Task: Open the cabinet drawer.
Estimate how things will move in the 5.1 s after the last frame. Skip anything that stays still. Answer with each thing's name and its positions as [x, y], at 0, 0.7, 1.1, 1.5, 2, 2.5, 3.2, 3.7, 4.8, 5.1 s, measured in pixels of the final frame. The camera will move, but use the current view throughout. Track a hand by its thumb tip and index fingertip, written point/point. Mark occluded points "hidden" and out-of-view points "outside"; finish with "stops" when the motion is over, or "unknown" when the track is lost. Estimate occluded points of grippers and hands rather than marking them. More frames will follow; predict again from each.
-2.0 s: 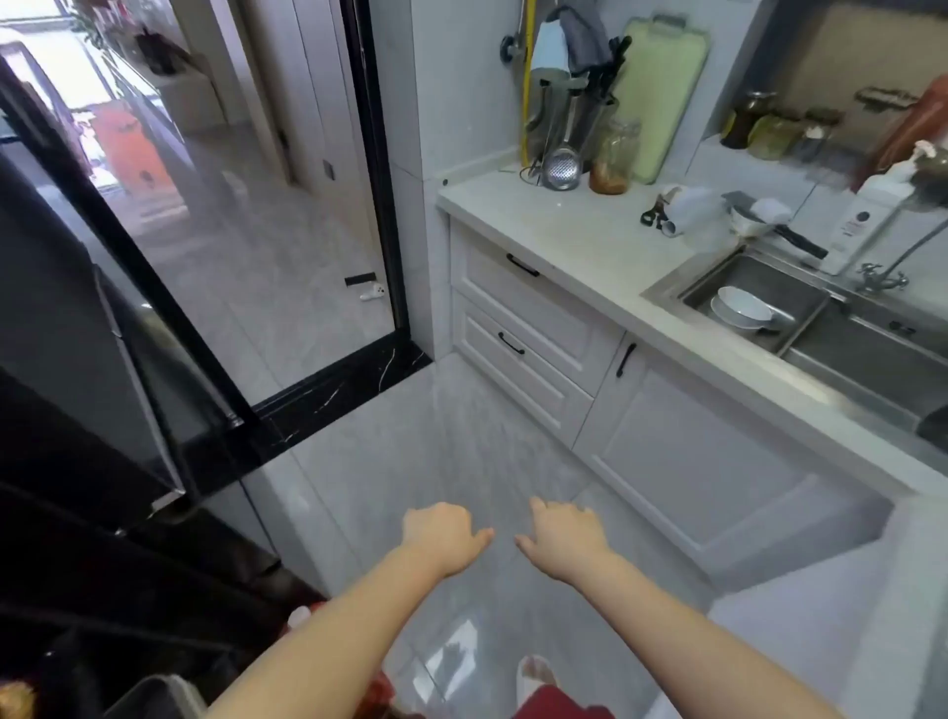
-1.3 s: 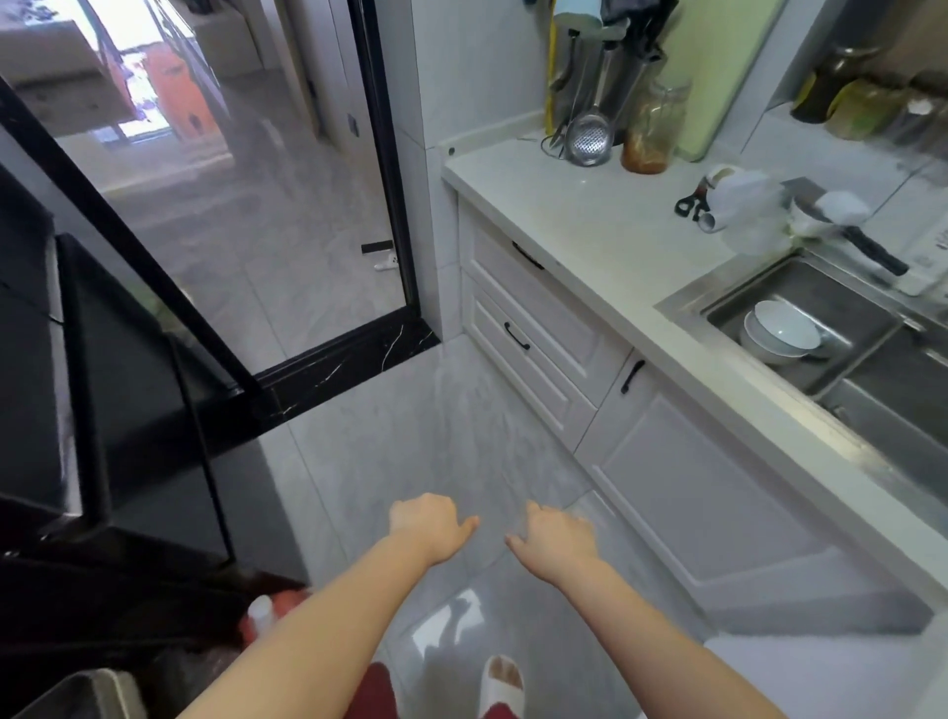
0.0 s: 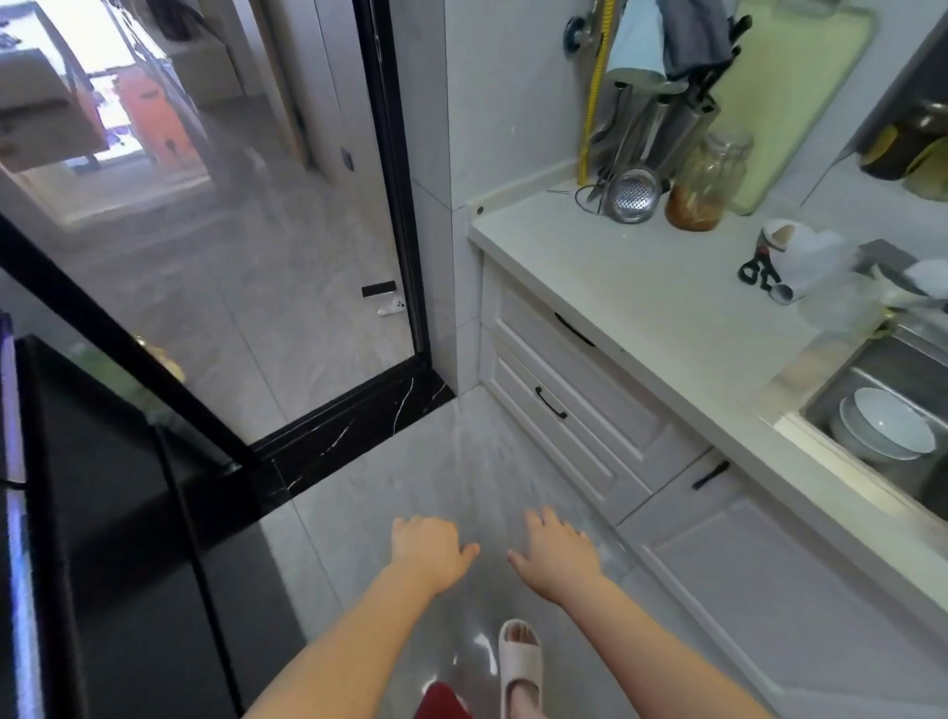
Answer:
left hand: [472, 540]/[441, 545] [469, 439]/[438, 453] [411, 374]/[383, 380] [379, 331]/[360, 338] [447, 325]/[432, 326] [521, 343]/[519, 331] [533, 323]/[538, 322] [539, 334]/[558, 320] [543, 340]/[562, 328] [549, 340]/[565, 329]
right hand: [509, 547]/[528, 511] [507, 441]/[523, 427] [450, 387]/[474, 380] [412, 359]/[439, 354] [472, 355]/[497, 357] [540, 364]/[565, 367] [550, 341]/[573, 354] [539, 341]/[568, 339] [539, 363]/[558, 344] [537, 365]/[562, 347]

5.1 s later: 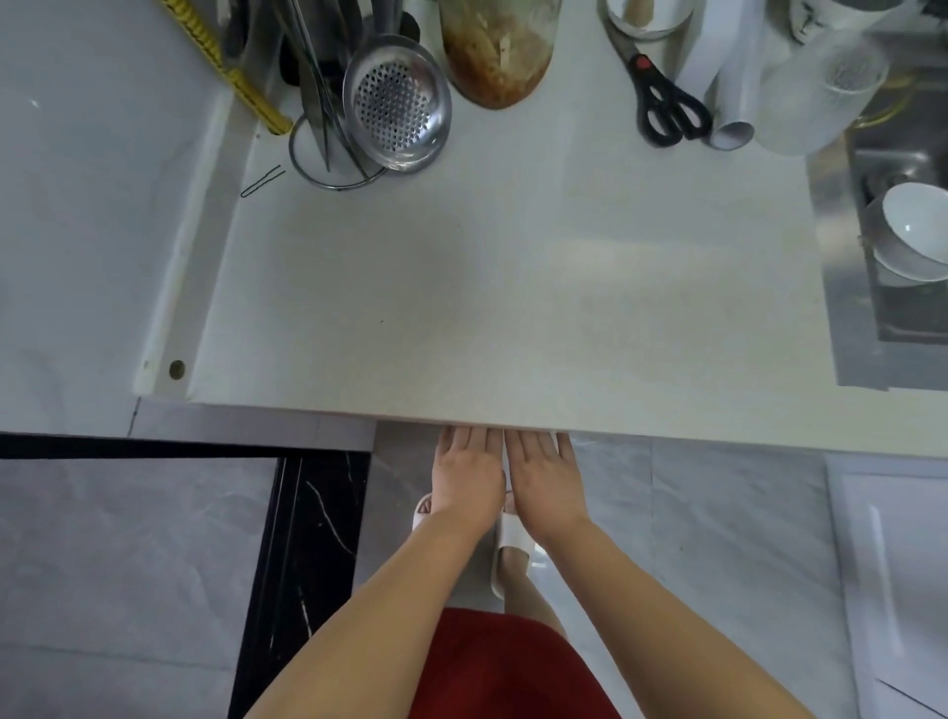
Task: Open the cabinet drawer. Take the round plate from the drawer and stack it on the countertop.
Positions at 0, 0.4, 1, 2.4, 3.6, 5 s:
white cabinet drawer with wire dish rack: hidden hidden [502, 427] [497, 560] [505, 686] [562, 583]
round white plate: hidden hidden hidden [631, 485] [631, 485] [643, 521]
left hand: [494, 454]/[492, 408] [502, 456]/[490, 408] [493, 471]/[489, 417] [491, 604]/[507, 541] [515, 709]/[502, 685] [563, 500]/[555, 473]
right hand: [514, 504]/[515, 442] [507, 475]/[511, 427] [510, 479]/[509, 422] [568, 611]/[543, 551] outside/[556, 698] [700, 540]/[698, 512]

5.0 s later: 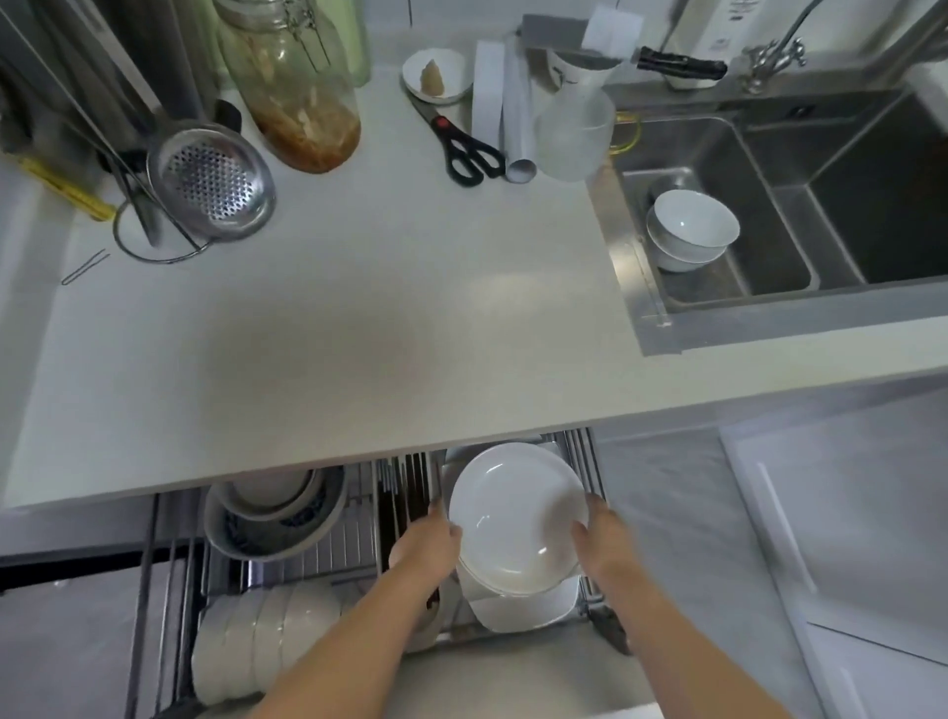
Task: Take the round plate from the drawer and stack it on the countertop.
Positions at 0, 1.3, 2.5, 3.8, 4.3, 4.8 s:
round white plate: [518, 517] [536, 545] [499, 294] [513, 343] stops
left hand: [452, 518]/[445, 495] [437, 553]/[464, 511] [402, 313]/[422, 276] [465, 434]/[461, 433] [463, 519]/[451, 491] [454, 515]/[448, 501]
right hand: [583, 524]/[582, 499] [606, 521]/[574, 488] [581, 299]/[559, 274] [572, 437]/[562, 407] [582, 530]/[577, 505] [582, 517]/[573, 493]

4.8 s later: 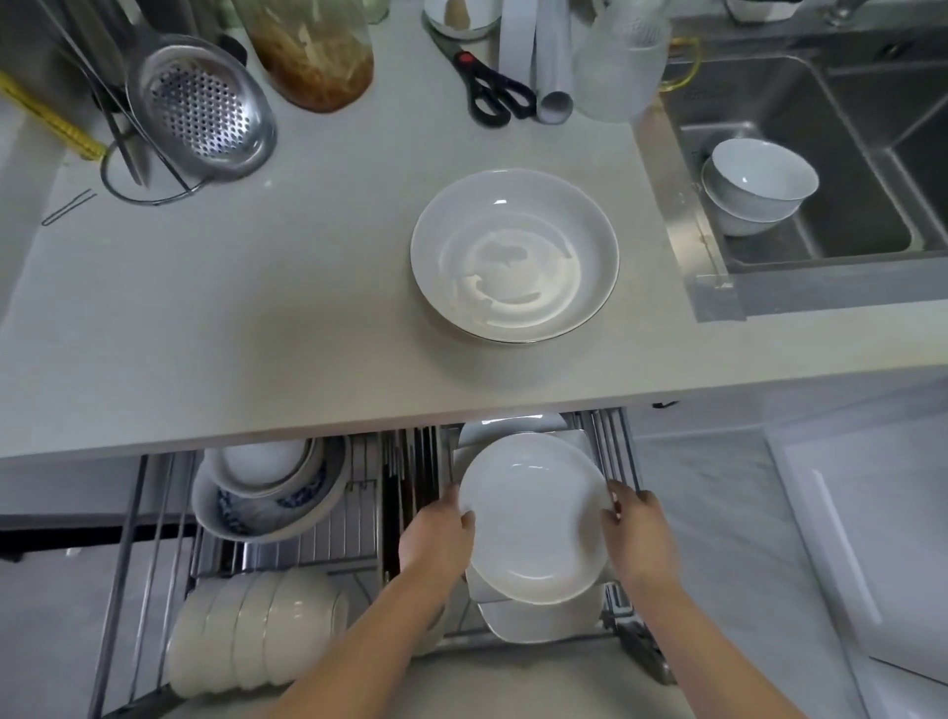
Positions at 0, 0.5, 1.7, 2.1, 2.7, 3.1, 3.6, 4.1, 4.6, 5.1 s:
round white plate: [535, 516] [540, 534] [539, 231] [522, 210] [527, 214] [560, 205] stops
round white plate: hidden hidden [536, 512] [536, 512] [536, 512] [536, 512] [536, 512] [534, 514] [542, 521] [583, 588]
left hand: [463, 505]/[458, 489] [455, 531]/[464, 497] [402, 255]/[413, 219] [403, 239]/[422, 203] [413, 245]/[425, 213] [437, 327]/[416, 278] [464, 519]/[444, 476] [470, 525]/[459, 511] [464, 526]/[464, 514] [466, 595]/[471, 575]
right hand: [612, 516]/[602, 488] [623, 527]/[602, 490] [642, 246]/[609, 201] [622, 224]/[591, 189] [618, 237]/[587, 211] [619, 295]/[624, 260] [618, 503]/[615, 469] [607, 512]/[606, 489] [618, 516]/[612, 482] [683, 582]/[666, 519]

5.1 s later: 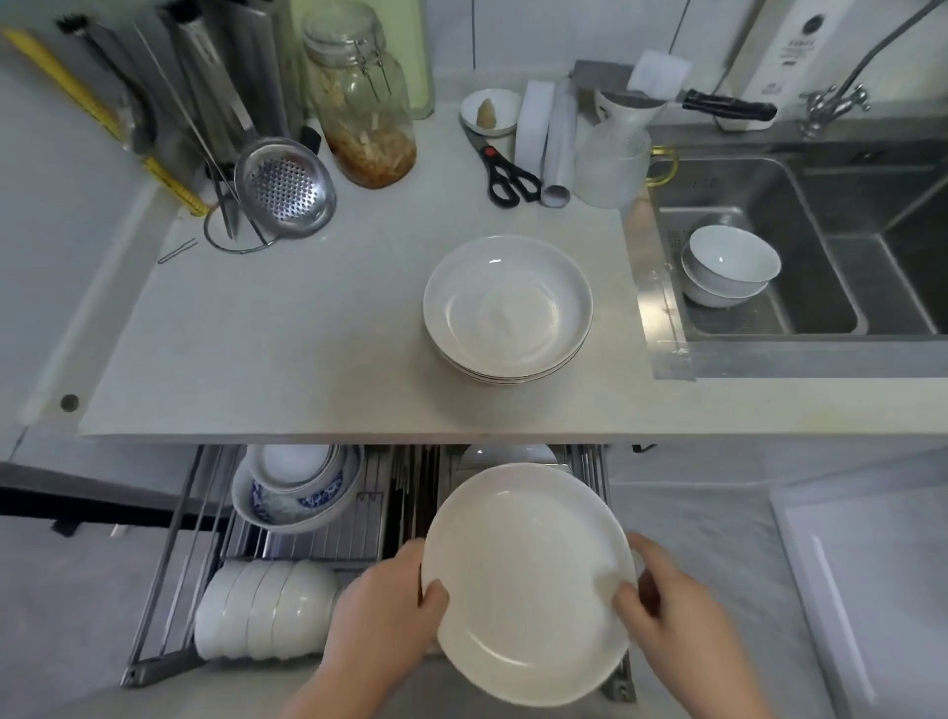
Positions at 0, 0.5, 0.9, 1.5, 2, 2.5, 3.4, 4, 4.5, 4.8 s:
round white plate: [529, 583] [512, 394] [501, 292] stops
round white plate: hidden [518, 536] [518, 536] [518, 536] [518, 536] [518, 536] [516, 533] [519, 550] [528, 555] [521, 448]
left hand: [437, 576]/[443, 563] [400, 396]/[418, 382] [405, 296]/[414, 271] [420, 294]/[430, 278] [437, 337]/[419, 329] [469, 515]/[453, 491] [459, 540]/[444, 516] [446, 551]/[448, 520] [423, 558]/[442, 514] [402, 452]/[415, 431]
right hand: [611, 587]/[604, 536] [617, 404]/[606, 353] [592, 298]/[583, 268] [586, 307]/[585, 292] [584, 337]/[589, 333] [576, 505]/[580, 480] [585, 558]/[586, 528] [590, 577]/[586, 552] [621, 598]/[622, 554] [632, 490]/[629, 442]

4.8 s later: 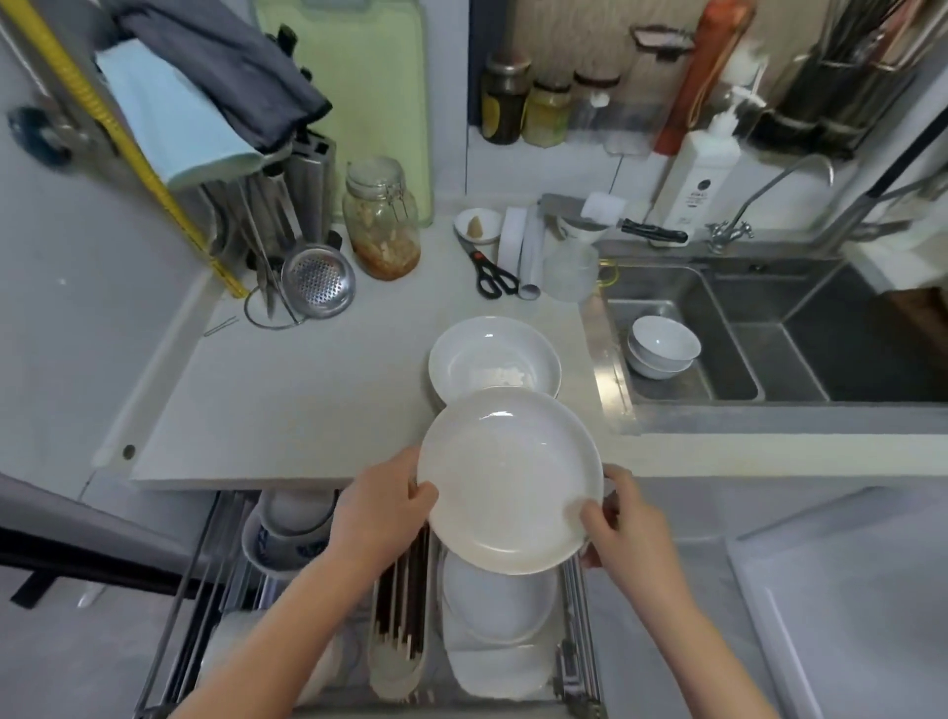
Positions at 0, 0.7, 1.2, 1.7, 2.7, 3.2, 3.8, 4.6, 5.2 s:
round white plate: [510, 480] [496, 361] [497, 364] [493, 351] [493, 351] [493, 351] [493, 351] [493, 351] hidden
round white plate: [499, 597] [499, 597] [499, 597] [499, 597] [498, 573] [499, 575] [508, 582] [509, 414] [500, 344]
left hand: [424, 481]/[432, 466] [426, 368]/[446, 350] [427, 374]/[449, 360] [431, 393]/[416, 377] [450, 580]/[431, 585] [440, 587]/[437, 567] [445, 590]/[443, 566] [422, 427]/[433, 403] [427, 354]/[444, 343]
right hand: [588, 506]/[586, 473] [562, 375]/[561, 361] [560, 376]/[557, 364] [551, 407]/[563, 397] [557, 597]/[562, 563] [562, 598]/[561, 565] [568, 603]/[575, 573] [584, 439]/[590, 404] [563, 354]/[565, 339]

